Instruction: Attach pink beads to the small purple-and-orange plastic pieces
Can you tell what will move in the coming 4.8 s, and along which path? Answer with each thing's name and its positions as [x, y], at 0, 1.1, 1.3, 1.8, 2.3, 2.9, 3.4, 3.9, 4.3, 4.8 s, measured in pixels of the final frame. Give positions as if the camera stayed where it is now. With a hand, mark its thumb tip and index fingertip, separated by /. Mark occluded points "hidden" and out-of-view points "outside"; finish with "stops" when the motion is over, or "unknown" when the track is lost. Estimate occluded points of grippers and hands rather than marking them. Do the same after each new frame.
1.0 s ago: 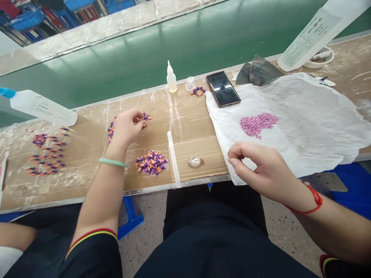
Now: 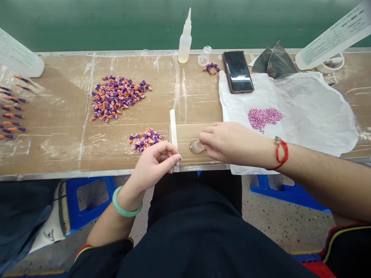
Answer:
purple-and-orange plastic piece: [179, 160] [203, 168] [205, 169] [204, 167] [206, 176] [144, 140] hidden hidden hidden hidden
tiny pink bead: hidden [209, 169] [209, 168] [207, 167] [209, 177] hidden hidden hidden hidden hidden
tiny pink bead: hidden hidden hidden hidden hidden hidden [263, 132] [261, 137] [242, 165] hidden
left hand: [184, 158]/[177, 161] [208, 176]/[200, 170] [211, 176]/[202, 170] [211, 174]/[202, 170] [214, 180]/[202, 178] [145, 142]/[142, 141] [119, 135]/[114, 129] unknown
right hand: [205, 145]/[211, 149] [212, 168]/[217, 179] [213, 169]/[214, 180] [214, 169]/[213, 181] [213, 173]/[211, 186] [280, 128]/[272, 128] [265, 134]/[266, 136] [265, 137]/[266, 142] [253, 160]/[250, 172] [254, 161]/[248, 175]

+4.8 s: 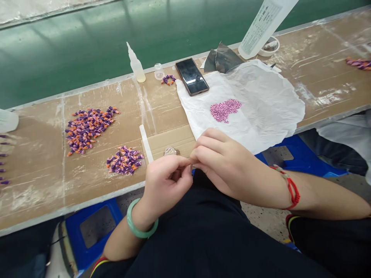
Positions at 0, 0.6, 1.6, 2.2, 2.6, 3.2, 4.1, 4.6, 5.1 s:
purple-and-orange plastic piece: hidden hidden hidden hidden [85, 151] [98, 154] [146, 175] [148, 171] [154, 179]
tiny pink bead: hidden hidden hidden [185, 148] [184, 147] [186, 151] hidden hidden [164, 172]
left hand: [188, 164]/[193, 172] [183, 184]/[195, 192] [178, 177]/[175, 189] [74, 158]/[77, 158] [82, 156]/[84, 156] [96, 157]/[94, 157] [147, 176]/[145, 177] [153, 172]/[148, 176] [155, 185]/[152, 182]
right hand: [201, 159]/[199, 172] [194, 184]/[199, 183] [187, 173]/[192, 185] [188, 147]/[190, 154] [187, 145]/[189, 153] [188, 148]/[192, 156] [176, 150]/[181, 153] [176, 152]/[180, 155] [161, 175]/[168, 178]

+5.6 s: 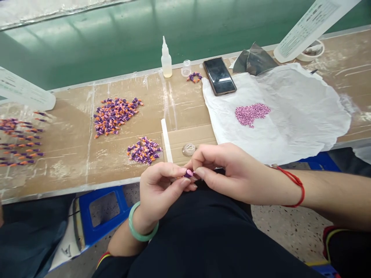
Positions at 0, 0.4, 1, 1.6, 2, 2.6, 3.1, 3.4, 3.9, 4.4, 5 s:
purple-and-orange plastic piece: hidden hidden hidden hidden [116, 133] [140, 147] [172, 170] [180, 175] [241, 163] [238, 176] [204, 156]
tiny pink bead: [194, 172] [194, 174] [193, 183] hidden hidden hidden hidden hidden hidden hidden hidden
tiny pink bead: hidden hidden hidden hidden hidden hidden hidden [256, 124] [255, 152] hidden hidden
left hand: [191, 181]/[185, 179] [192, 181]/[188, 179] [192, 184]/[188, 185] [125, 143]/[125, 140] [114, 135]/[115, 135] [147, 151]/[140, 152] [173, 168]/[169, 171] [179, 170]/[175, 176] [255, 162]/[236, 168] [259, 172]/[231, 173] [212, 152]/[202, 156]
right hand: [197, 171]/[199, 180] [198, 174]/[196, 183] [195, 177]/[195, 188] [209, 159]/[204, 163] [246, 135]/[240, 140] [262, 127]/[259, 127] [259, 127]/[259, 128] [257, 126]/[260, 128] [261, 149]/[258, 157] [252, 171]/[244, 178] [243, 133]/[243, 137]

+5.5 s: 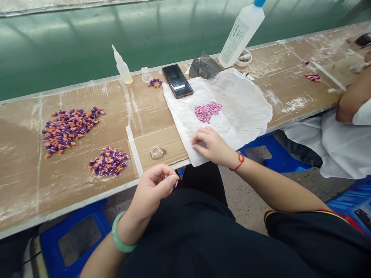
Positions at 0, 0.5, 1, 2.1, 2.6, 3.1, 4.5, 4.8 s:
purple-and-orange plastic piece: [176, 184] [180, 177] [186, 167] [188, 172] [189, 178] [189, 187] [169, 174] [148, 173]
tiny pink bead: hidden [192, 146] [190, 153] hidden hidden [194, 176] [175, 167] [169, 165]
left hand: [181, 175]/[174, 183] [184, 170]/[181, 173] [193, 167]/[191, 155] [192, 166]/[187, 173] [196, 178]/[188, 182] [201, 179]/[189, 184] [170, 170]/[166, 176] [151, 174]/[148, 175]
right hand: [194, 145]/[196, 148] [193, 147]/[196, 151] [191, 152]/[194, 155] [193, 162]/[190, 165] [198, 174]/[202, 181] [197, 171]/[201, 182] [178, 168]/[182, 173] [166, 154]/[170, 156]

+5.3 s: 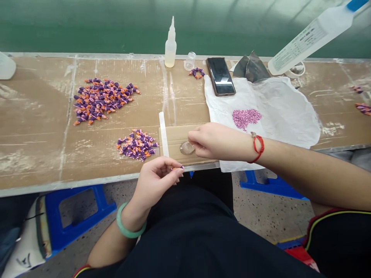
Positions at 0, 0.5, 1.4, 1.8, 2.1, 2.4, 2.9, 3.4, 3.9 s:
purple-and-orange plastic piece: [182, 168] [188, 166] [202, 176] [201, 178] [198, 175] [157, 152] hidden hidden hidden
purple-and-orange plastic piece: hidden hidden hidden hidden hidden hidden [91, 116] [121, 133] [161, 157]
tiny pink bead: [208, 160] [198, 154] [205, 174] [206, 176] [202, 174] hidden hidden hidden hidden
left hand: [185, 171]/[181, 171] [193, 169]/[184, 167] [205, 182]/[198, 177] [204, 185]/[200, 179] [203, 183]/[198, 178] [161, 155]/[159, 155] [95, 119]/[92, 120] unknown
right hand: [191, 145]/[200, 149] [198, 154]/[207, 158] [209, 173]/[215, 184] [210, 175]/[214, 188] [205, 172]/[207, 185] [210, 152]/[203, 154] [284, 122]/[279, 124] [248, 132]/[250, 134] [248, 130]/[247, 133]

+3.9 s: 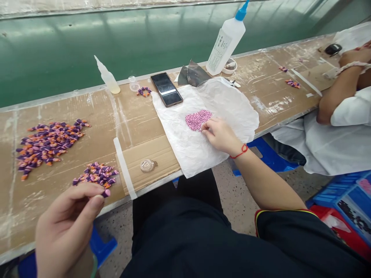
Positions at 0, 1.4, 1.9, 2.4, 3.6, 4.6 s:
purple-and-orange plastic piece: [106, 193] hidden hidden [127, 194] [177, 185] [135, 195]
tiny pink bead: hidden hidden hidden [202, 135] [181, 180] hidden
right hand: [203, 131]/[203, 135] [210, 132]/[204, 135] [205, 134]/[203, 136] [203, 134]/[204, 138] [183, 179]/[184, 185] [151, 164]/[158, 168]

